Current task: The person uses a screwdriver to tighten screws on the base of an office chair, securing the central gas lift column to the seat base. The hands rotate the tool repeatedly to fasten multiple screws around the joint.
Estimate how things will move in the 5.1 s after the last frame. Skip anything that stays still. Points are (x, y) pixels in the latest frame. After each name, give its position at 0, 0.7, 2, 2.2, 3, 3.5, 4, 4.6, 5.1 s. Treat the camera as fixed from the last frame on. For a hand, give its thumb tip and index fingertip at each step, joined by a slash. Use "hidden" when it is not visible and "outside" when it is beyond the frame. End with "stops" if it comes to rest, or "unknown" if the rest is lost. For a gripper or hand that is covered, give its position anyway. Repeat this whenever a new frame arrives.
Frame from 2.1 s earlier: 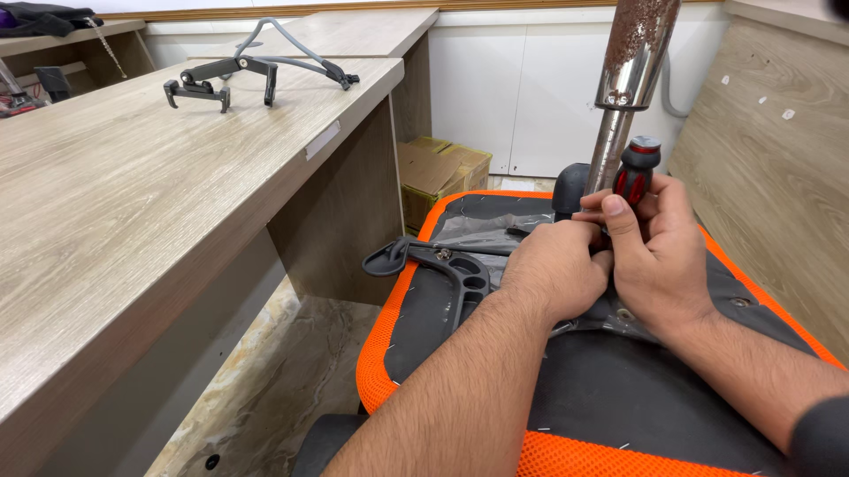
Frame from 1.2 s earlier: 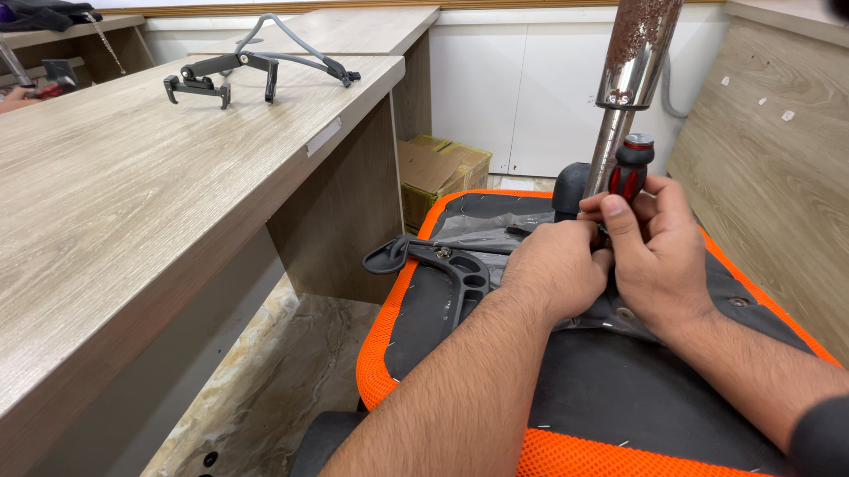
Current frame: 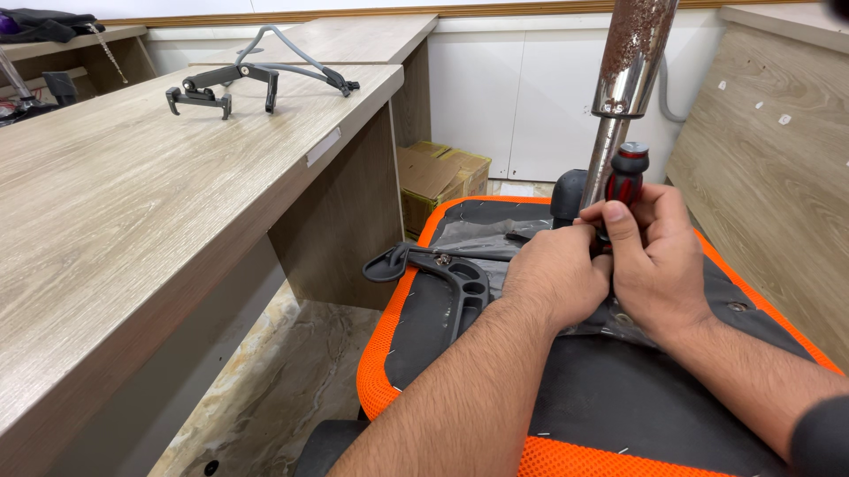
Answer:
red and black screwdriver: (621, 196) (619, 197) (635, 205) (640, 206) (656, 198) (648, 192) (627, 199) stops
left hand: (607, 259)/(596, 255) (608, 259)/(594, 248) (607, 256)/(599, 251) (607, 260)/(600, 256) (612, 248)/(595, 243) (622, 263)/(604, 266) (607, 276)/(601, 271) (610, 272)/(600, 268) (609, 276)/(590, 274)
right hand: (612, 206)/(619, 197) (607, 208)/(612, 198) (604, 208)/(626, 201) (614, 205)/(616, 202) (621, 205)/(627, 186) (628, 202)/(629, 177) (601, 218)/(610, 195) (598, 218)/(603, 194) (613, 208)/(607, 204)

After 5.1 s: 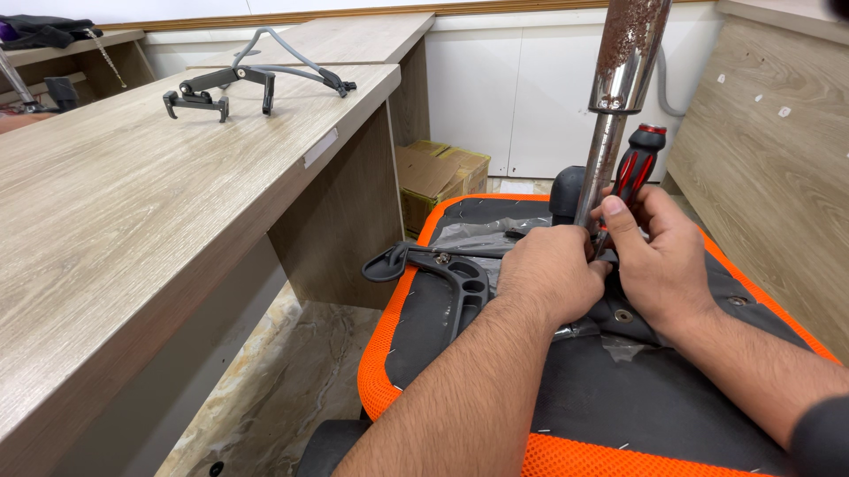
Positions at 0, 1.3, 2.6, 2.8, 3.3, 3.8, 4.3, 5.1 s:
red and black screwdriver: (625, 193) (635, 193) (647, 202) (647, 201) (677, 203) (684, 208) (682, 223) (634, 238)
left hand: (606, 271)/(587, 270) (613, 313)/(609, 299) (625, 320)/(612, 309) (625, 320)/(611, 311) (626, 321)/(611, 305) (623, 305)/(613, 292) (573, 251)/(568, 236) (522, 214)/(522, 213)
right hand: (609, 203)/(604, 199) (637, 192)/(621, 192) (639, 192)/(626, 205) (641, 192)/(625, 205) (692, 178)/(662, 193) (717, 175)/(680, 188) (695, 176)/(677, 202) (591, 234)/(603, 234)

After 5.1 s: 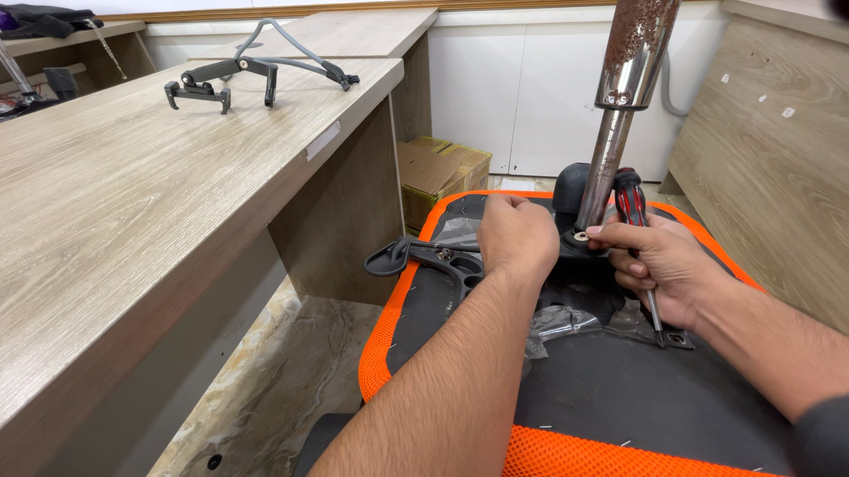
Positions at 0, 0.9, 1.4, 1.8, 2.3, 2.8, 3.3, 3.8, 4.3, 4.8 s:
left hand: (526, 210)/(526, 210) (570, 208)/(574, 200) (569, 206)/(570, 197) (579, 212)/(581, 205) (592, 219)/(591, 201) (586, 226)/(589, 204) (571, 216)/(564, 198) (579, 227)/(573, 203) (584, 228)/(568, 207) (582, 220)/(571, 221)

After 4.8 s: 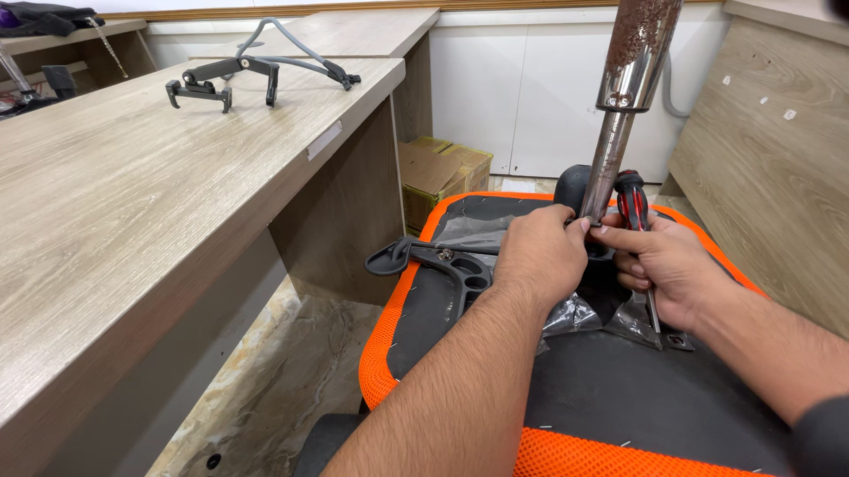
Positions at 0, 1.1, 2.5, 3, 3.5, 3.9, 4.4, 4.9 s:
red and black screwdriver: (638, 235) (640, 236) (703, 205) (678, 201) (670, 209) (670, 210) (696, 200) (728, 189)
left hand: (584, 223)/(573, 224) (581, 226)/(578, 227) (624, 273)/(609, 268) (630, 291)/(619, 265) (632, 296)/(626, 284) (634, 299)/(627, 285) (642, 301)/(625, 294) (631, 291)/(619, 281)
right hand: (601, 229)/(608, 226) (595, 226)/(610, 231) (719, 173)/(704, 175) (679, 181)/(658, 182) (680, 179)/(653, 189) (678, 182)/(649, 191) (733, 160)/(693, 165) (770, 157)/(735, 159)

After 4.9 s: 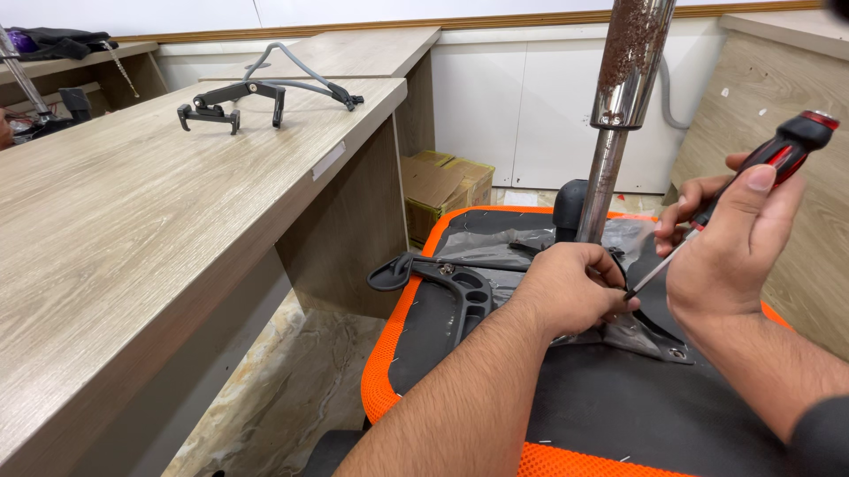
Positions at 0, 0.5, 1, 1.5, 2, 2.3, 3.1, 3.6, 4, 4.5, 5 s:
red and black screwdriver: (723, 203) (697, 192) (697, 185) (703, 183) (680, 184) (678, 186) (679, 186) (653, 184) (655, 186) stops
right hand: (762, 172)/(730, 174) (707, 164)/(696, 163) (700, 156)/(693, 156) (709, 156)/(703, 154) (657, 162)/(679, 161) (673, 168)/(658, 169) (669, 177)/(665, 177) (659, 188)/(644, 177) (631, 194)/(632, 184) (627, 197)/(648, 193) (630, 197)/(643, 190)

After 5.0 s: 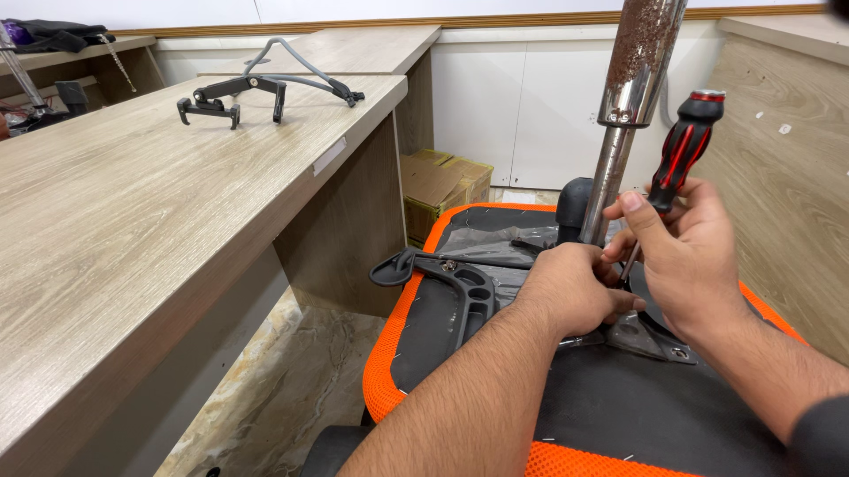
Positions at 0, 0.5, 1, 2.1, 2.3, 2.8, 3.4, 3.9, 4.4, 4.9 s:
red and black screwdriver: (665, 187) (645, 188) (645, 186) (652, 184) (634, 183) (658, 184) (636, 184) (643, 186) (655, 184) (633, 184)
right hand: (636, 196)/(648, 189) (648, 203)/(625, 195) (645, 202)/(626, 196) (627, 186)/(623, 197) (625, 190)/(615, 200) (623, 191)/(641, 191) (630, 198)/(614, 199) (624, 198)/(639, 193) (651, 193)/(627, 190) (634, 197)/(622, 194)

